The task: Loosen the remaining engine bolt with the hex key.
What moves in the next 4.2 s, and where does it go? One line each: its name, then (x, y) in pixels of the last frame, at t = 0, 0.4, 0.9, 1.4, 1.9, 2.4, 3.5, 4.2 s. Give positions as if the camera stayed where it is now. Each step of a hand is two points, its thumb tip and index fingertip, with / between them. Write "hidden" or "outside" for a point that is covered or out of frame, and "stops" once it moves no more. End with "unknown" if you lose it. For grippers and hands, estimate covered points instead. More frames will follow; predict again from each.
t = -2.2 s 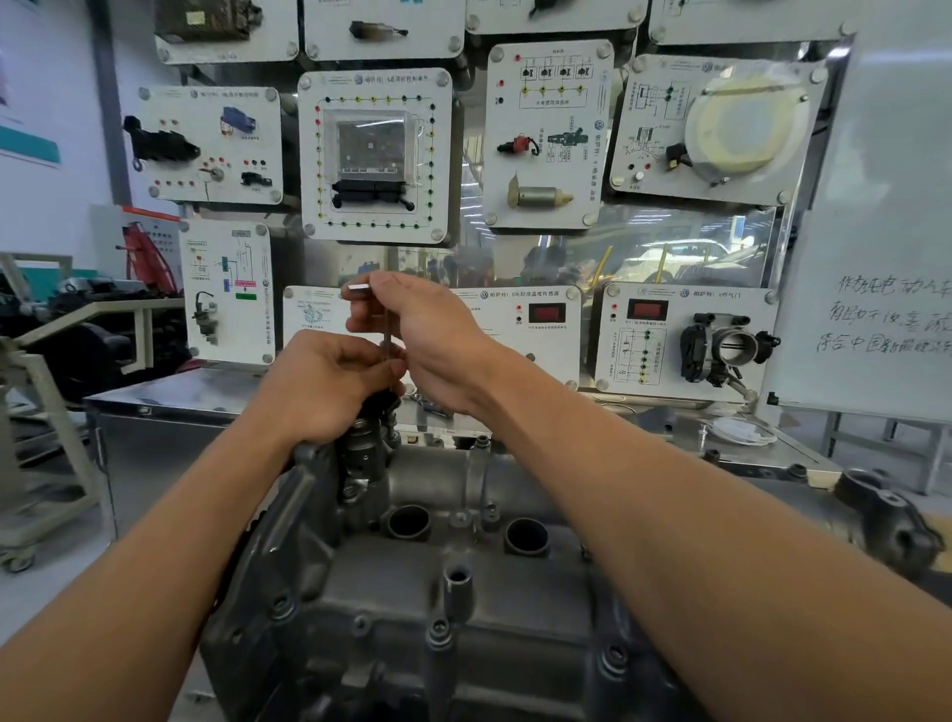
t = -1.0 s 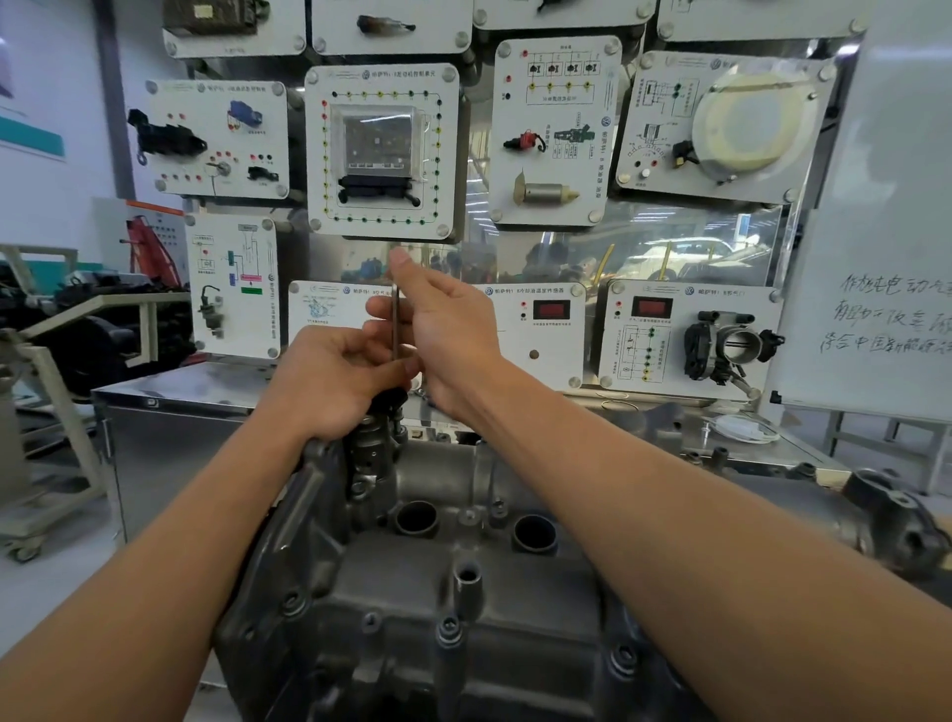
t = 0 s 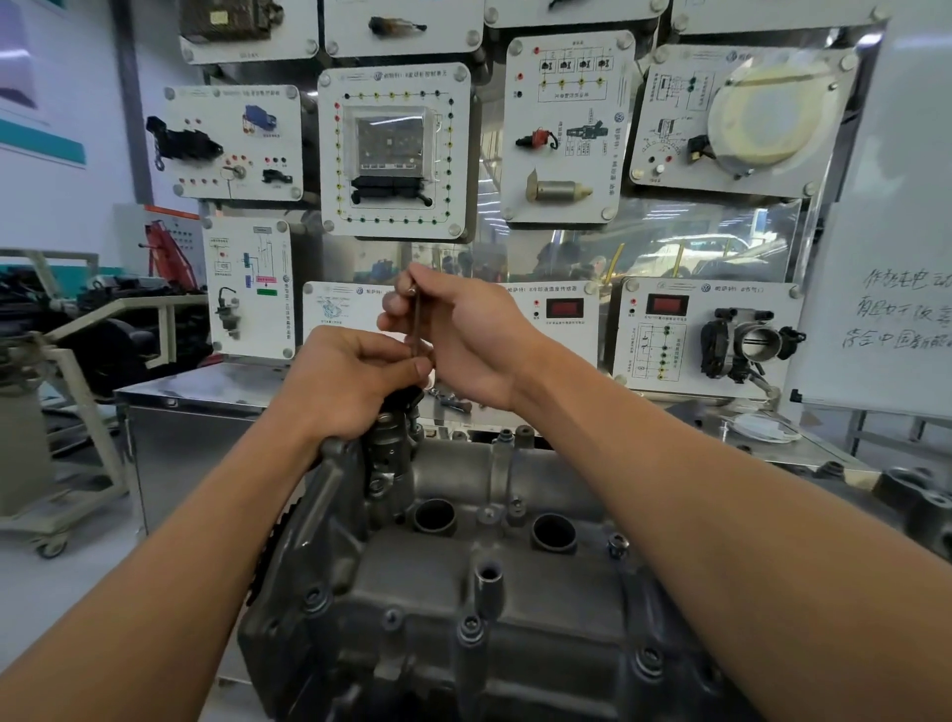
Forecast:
left hand: (425, 365)/(424, 358) (425, 362)/(418, 360) (422, 368)/(423, 367) (417, 366)/(417, 381) (421, 367)/(428, 380) (419, 368)/(423, 382) (428, 362)/(427, 376) (422, 365)/(417, 385)
right hand: (414, 270)/(409, 296) (395, 265)/(399, 293) (415, 250)/(408, 280) (338, 282)/(370, 317) (408, 277)/(399, 294) (387, 252)/(379, 277) (406, 251)/(400, 288) (347, 271)/(384, 317)

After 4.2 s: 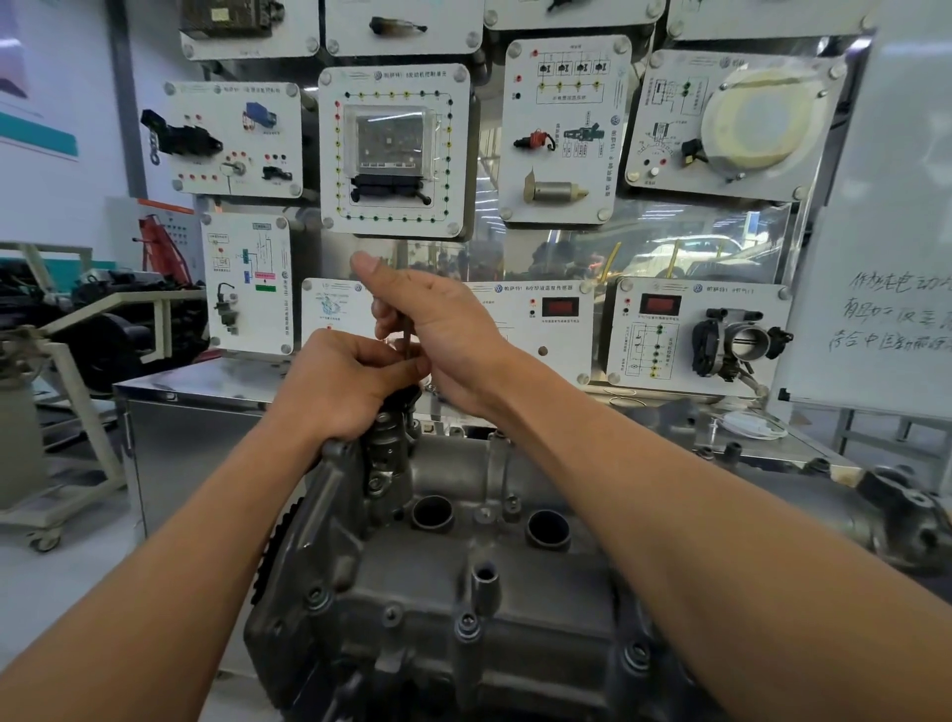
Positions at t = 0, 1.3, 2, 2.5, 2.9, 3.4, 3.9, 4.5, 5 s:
L-shaped metal hex key: (406, 336) (400, 340) (410, 320) (414, 331) (430, 327) (450, 332) (495, 334) (508, 360) (511, 359)
left hand: (424, 360)/(419, 379) (420, 357)/(407, 382) (420, 353)/(418, 380) (418, 363)/(423, 390) (424, 368)/(434, 392) (422, 366)/(437, 396) (440, 361)/(451, 369) (510, 384)/(505, 382) (513, 394)/(506, 385)
right hand: (355, 270)/(390, 314) (353, 284)/(368, 304) (406, 270)/(395, 291) (412, 284)/(405, 317) (440, 274)/(426, 299) (459, 278)/(444, 297) (499, 273)/(482, 296) (512, 312)/(506, 342) (519, 315)/(506, 335)

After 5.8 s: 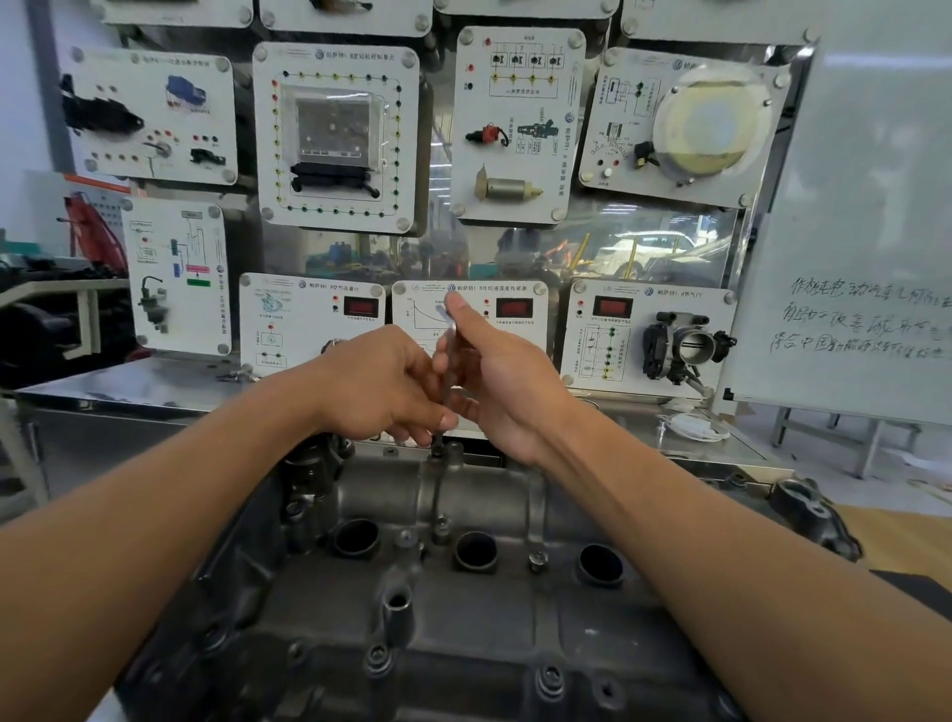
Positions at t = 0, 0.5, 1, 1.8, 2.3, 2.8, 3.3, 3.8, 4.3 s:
left hand: (448, 421)/(438, 418) (451, 416)/(436, 419) (454, 417)/(442, 419) (459, 397)/(460, 409) (457, 401)/(454, 416) (456, 402)/(449, 416) (454, 405)/(450, 414) (453, 416)/(442, 422) (448, 411)/(442, 424)
right hand: (440, 296)/(439, 347) (444, 318)/(427, 308) (420, 314)/(429, 323) (469, 294)/(446, 321) (442, 312)/(416, 309) (439, 321)/(413, 322) (420, 312)/(427, 314) (435, 291)/(427, 298) (427, 308)/(431, 296)

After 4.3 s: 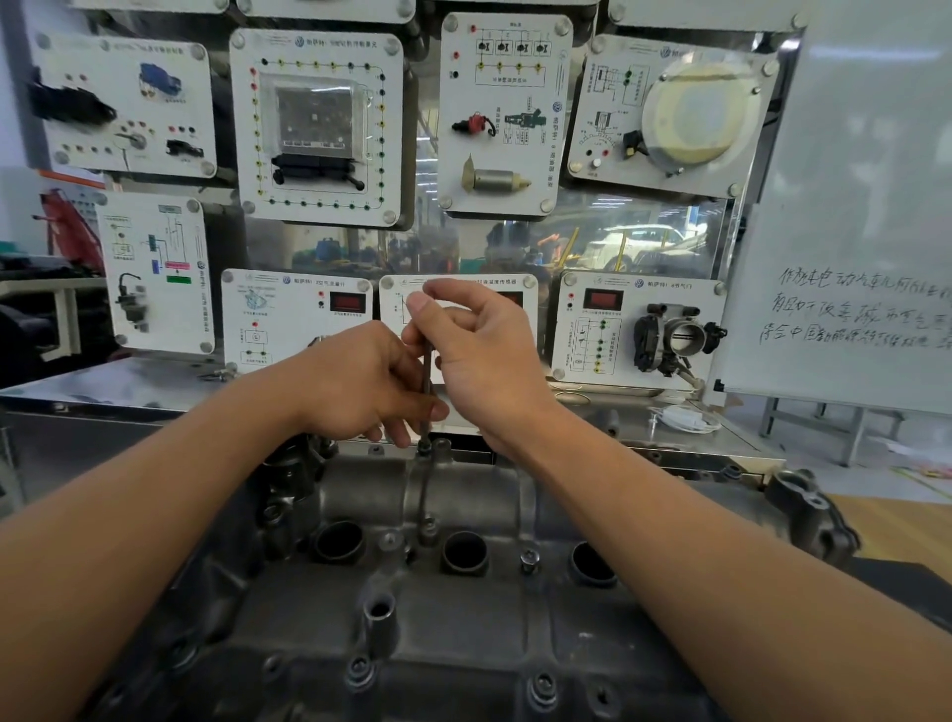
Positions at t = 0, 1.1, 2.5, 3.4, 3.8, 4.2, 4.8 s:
L-shaped metal hex key: (427, 366) (424, 359) (427, 409) (429, 362) stops
left hand: (435, 407)/(429, 420) (441, 406)/(433, 418) (435, 391)/(436, 397) (442, 385)/(444, 398) (442, 386)/(448, 393) (437, 387)/(437, 398) (446, 398)/(436, 407)
right hand: (410, 299)/(415, 287) (449, 290)/(419, 307) (390, 320)/(402, 314) (439, 280)/(428, 326) (438, 291)/(426, 289) (431, 316)/(416, 315) (447, 282)/(439, 285)

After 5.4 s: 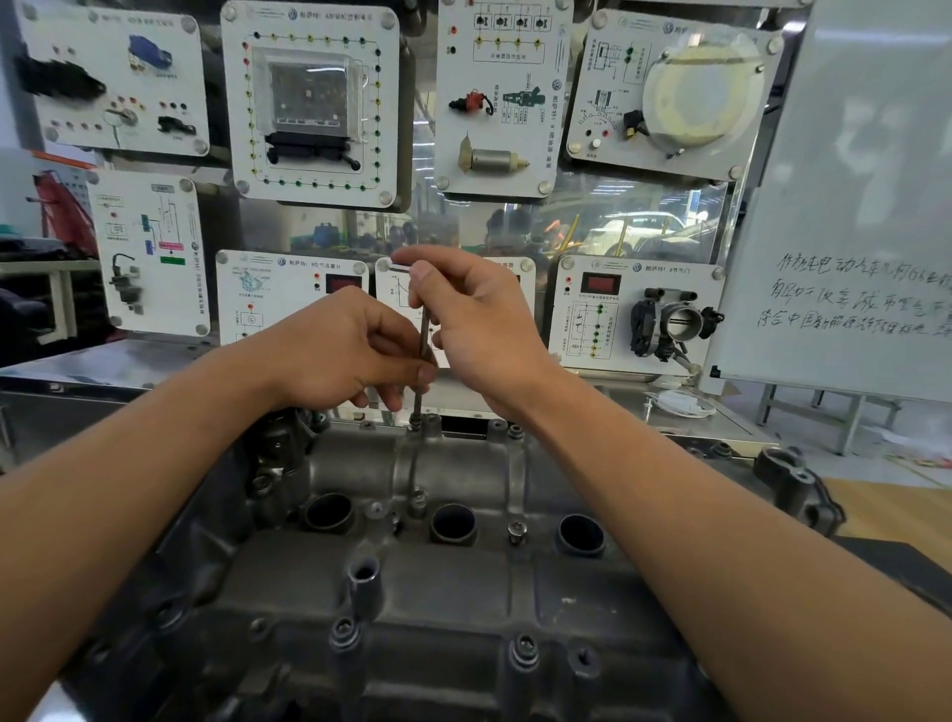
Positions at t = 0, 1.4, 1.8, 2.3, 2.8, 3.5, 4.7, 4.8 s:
right hand: (418, 267)/(393, 263) (391, 262)/(385, 303) (391, 281)/(396, 286) (432, 254)/(410, 282) (407, 253)/(410, 268) (413, 275)/(386, 269) (453, 256)/(433, 272) (452, 256)/(435, 269)

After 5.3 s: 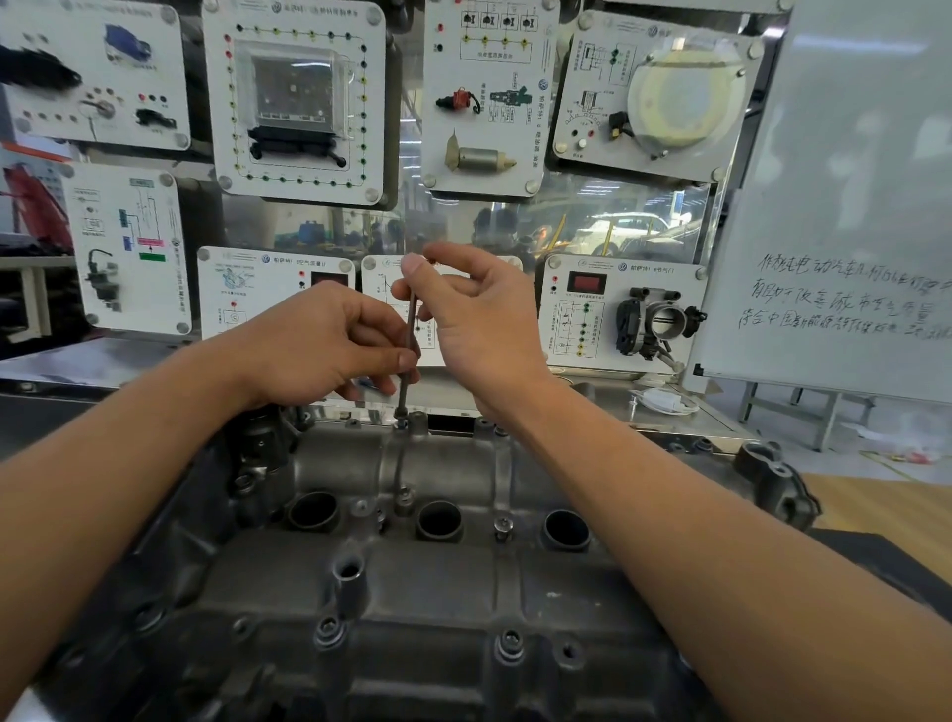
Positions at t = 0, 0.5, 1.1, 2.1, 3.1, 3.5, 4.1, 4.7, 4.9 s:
L-shaped metal hex key: (411, 333) (417, 333) (407, 358) (404, 332) (405, 359) (404, 349) (401, 327) (401, 329) (399, 338)
left hand: (411, 359)/(416, 363) (411, 363)/(430, 358) (405, 364)/(417, 371) (418, 367)/(419, 371) (419, 367)/(416, 366) (412, 367)/(407, 373) (418, 371)/(410, 388) stops
right hand: (408, 258)/(419, 253) (423, 260)/(386, 252) (382, 266)/(380, 259) (400, 260)/(388, 254) (362, 277)/(363, 267) (359, 266)/(366, 265) (412, 277)/(398, 266) (385, 247)/(385, 272) (378, 261)/(385, 255)

